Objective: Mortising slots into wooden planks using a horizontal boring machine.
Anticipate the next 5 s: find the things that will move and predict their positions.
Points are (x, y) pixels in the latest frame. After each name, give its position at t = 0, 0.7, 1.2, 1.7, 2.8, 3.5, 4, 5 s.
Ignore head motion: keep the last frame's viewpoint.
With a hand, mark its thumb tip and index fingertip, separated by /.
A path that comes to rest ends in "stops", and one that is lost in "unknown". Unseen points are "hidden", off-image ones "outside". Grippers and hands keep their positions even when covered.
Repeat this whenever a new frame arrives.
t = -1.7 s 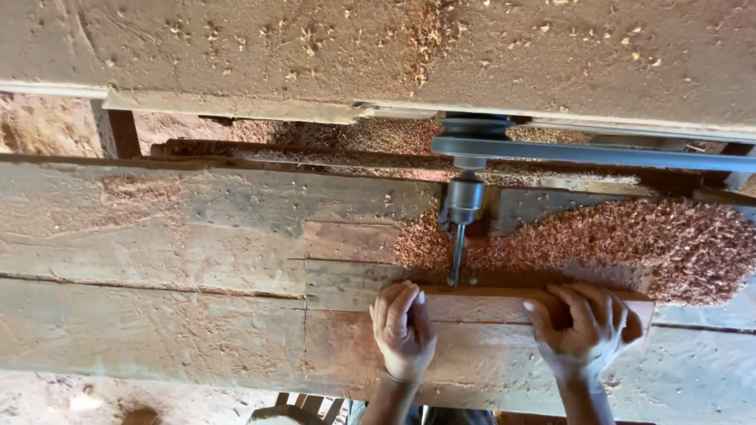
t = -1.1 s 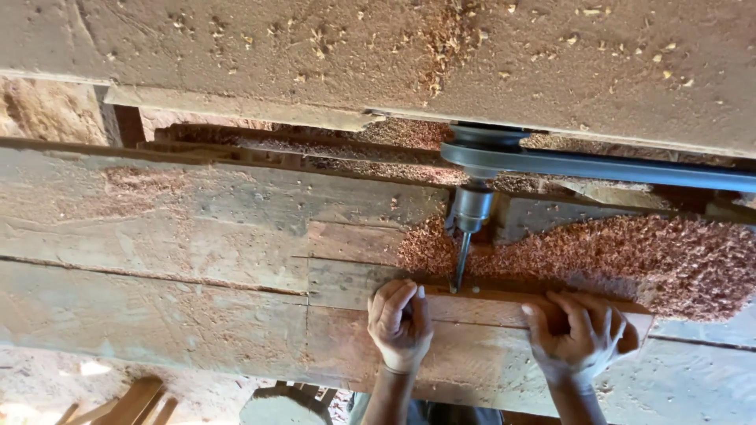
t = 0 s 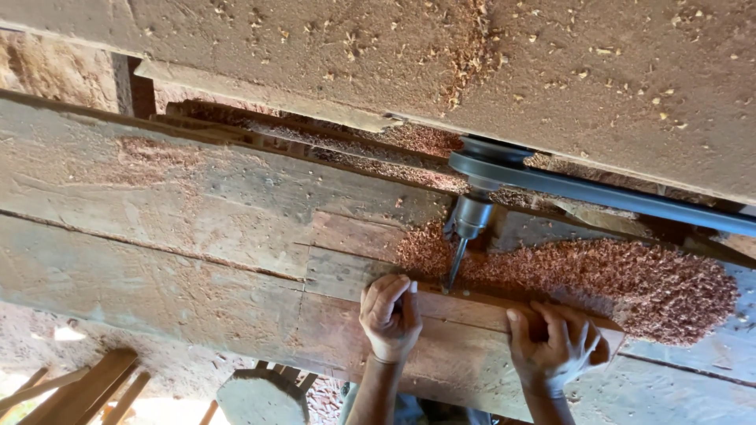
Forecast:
left hand: (413, 283)/(411, 281) (412, 279)/(411, 278) (412, 275)/(410, 275) (413, 273)/(414, 274) (413, 279)/(412, 276) (421, 280)/(424, 280) (418, 282)/(424, 282) (421, 284)/(429, 279)
right hand: (513, 306)/(535, 307) (516, 304)/(538, 306) (519, 304)/(539, 305) (519, 302)/(540, 304) (521, 297)/(539, 299) (524, 299)/(540, 303) (521, 300)/(540, 303) (531, 297)/(543, 301)

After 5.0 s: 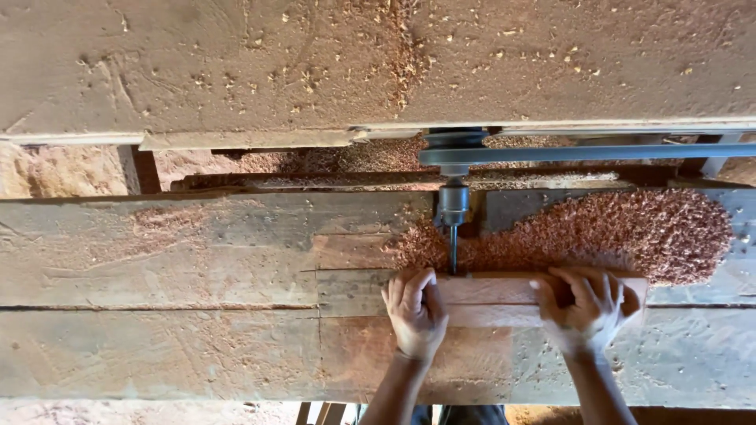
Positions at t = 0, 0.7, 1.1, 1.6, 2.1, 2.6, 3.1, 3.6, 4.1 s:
reddish wooden plank: (516, 300) (508, 305) (499, 334) (498, 330) (507, 309) (505, 304) (504, 302) stops
left hand: (429, 275)/(435, 267) (420, 281)/(426, 274) (464, 341)/(445, 311) (447, 342)/(411, 304) (431, 292)/(426, 284) (429, 285)/(426, 281) stops
right hand: (541, 269)/(555, 270) (530, 276)/(545, 278) (516, 306)/(529, 310) (515, 308)/(529, 308) (520, 287)/(536, 289) (521, 283)/(538, 286) stops

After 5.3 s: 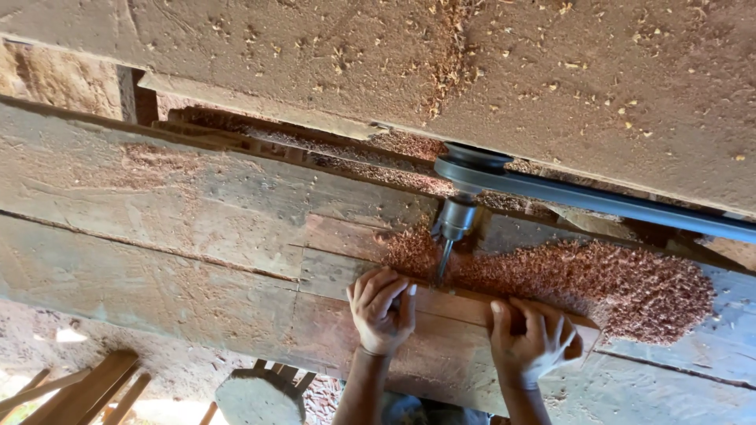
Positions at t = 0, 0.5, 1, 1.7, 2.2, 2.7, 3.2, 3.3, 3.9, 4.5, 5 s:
left hand: (410, 283)/(408, 281) (411, 278)/(410, 279) (412, 277)/(412, 275) (407, 291)/(408, 286) (410, 293)/(410, 289) (413, 286)/(414, 282) (410, 287)/(412, 282) (406, 286)/(410, 282) (406, 283)/(395, 265) (416, 288)/(407, 276) (402, 284)/(392, 273)
right hand: (497, 297)/(514, 304) (500, 296)/(516, 303) (502, 294)/(516, 302) (497, 299)/(513, 305) (498, 300)/(513, 308) (500, 300)/(516, 308) (501, 295)/(516, 304) (498, 296)/(516, 302) (498, 290)/(516, 298) (518, 296)/(529, 303) (503, 296)/(514, 302)

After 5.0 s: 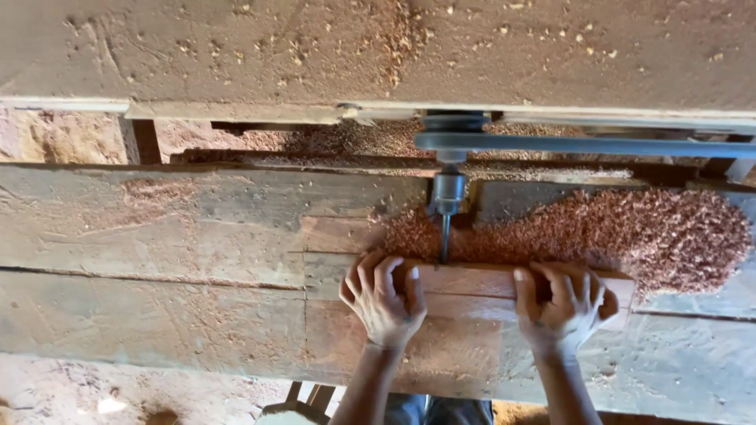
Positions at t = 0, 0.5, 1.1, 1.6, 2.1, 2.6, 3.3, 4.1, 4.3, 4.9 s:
reddish wooden plank: (494, 294) (496, 349) (490, 335) (477, 308) (481, 301) (481, 303) (482, 295) (483, 291) (481, 296) (475, 303)
left hand: (411, 270)/(399, 260) (416, 342)/(407, 332) (432, 355)/(418, 308) (434, 330)/(409, 280) (429, 318)/(412, 273) (429, 314)/(414, 272) (433, 307)/(414, 266) (427, 303)/(413, 263) (434, 306)/(412, 267) (426, 320)/(406, 277)
right hand: (523, 269)/(537, 275) (524, 344)/(538, 337) (515, 323)/(558, 303) (502, 297)/(532, 289) (504, 288)/(534, 284) (504, 289)/(536, 287) (509, 283)/(539, 280) (507, 273)/(538, 271) (510, 278)/(541, 274) (496, 291)/(534, 284)

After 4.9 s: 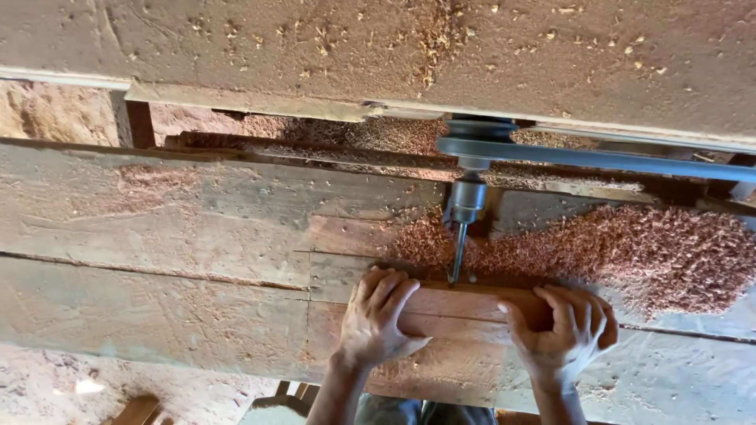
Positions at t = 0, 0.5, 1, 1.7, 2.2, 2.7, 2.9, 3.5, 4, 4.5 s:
reddish wooden plank: (483, 313) (480, 310) (481, 310) (481, 305) (482, 304) (481, 303) (481, 301) (481, 300) (479, 298) (480, 309)
left hand: (431, 327)/(415, 283) (425, 325)/(413, 280) (423, 322)/(413, 277) (427, 321)/(414, 276) (428, 319)/(414, 275) (431, 315)/(415, 272) (428, 316)/(415, 272) (434, 311)/(415, 269) (425, 310)/(416, 265) (433, 322)/(413, 278)
right hand: (504, 301)/(542, 296) (500, 298)/(537, 293) (502, 297)/(537, 292) (499, 295)/(536, 291) (502, 292)/(538, 289) (506, 289)/(540, 288) (503, 286)/(540, 286) (506, 284)/(542, 284) (508, 282)/(540, 281) (506, 289)/(537, 288)

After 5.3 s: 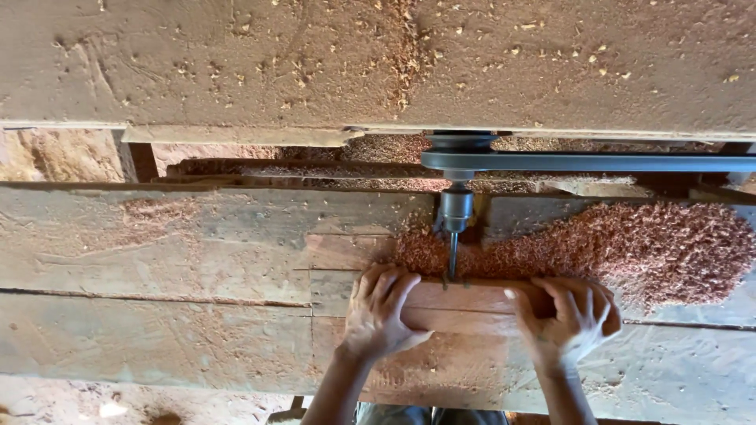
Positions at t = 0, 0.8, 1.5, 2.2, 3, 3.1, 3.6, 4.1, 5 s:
reddish wooden plank: (486, 306) (479, 308) (481, 338) (476, 323) (478, 316) (479, 315) (480, 312) (480, 310) (481, 304)
left hand: (432, 320)/(416, 277) (431, 324)/(408, 276) (463, 361)/(455, 311) (437, 345)/(409, 289) (436, 323)/(413, 276) (439, 322)/(413, 276) (438, 323)/(415, 274) (440, 318)/(414, 273) (447, 313)/(415, 266)
right hand: (512, 285)/(538, 283) (508, 278)/(532, 281) (501, 324)/(532, 310) (503, 310)/(531, 300) (504, 298)/(532, 297) (506, 296)/(534, 297) (504, 295)/(534, 293) (506, 293)/(535, 292) (511, 285)/(537, 285)

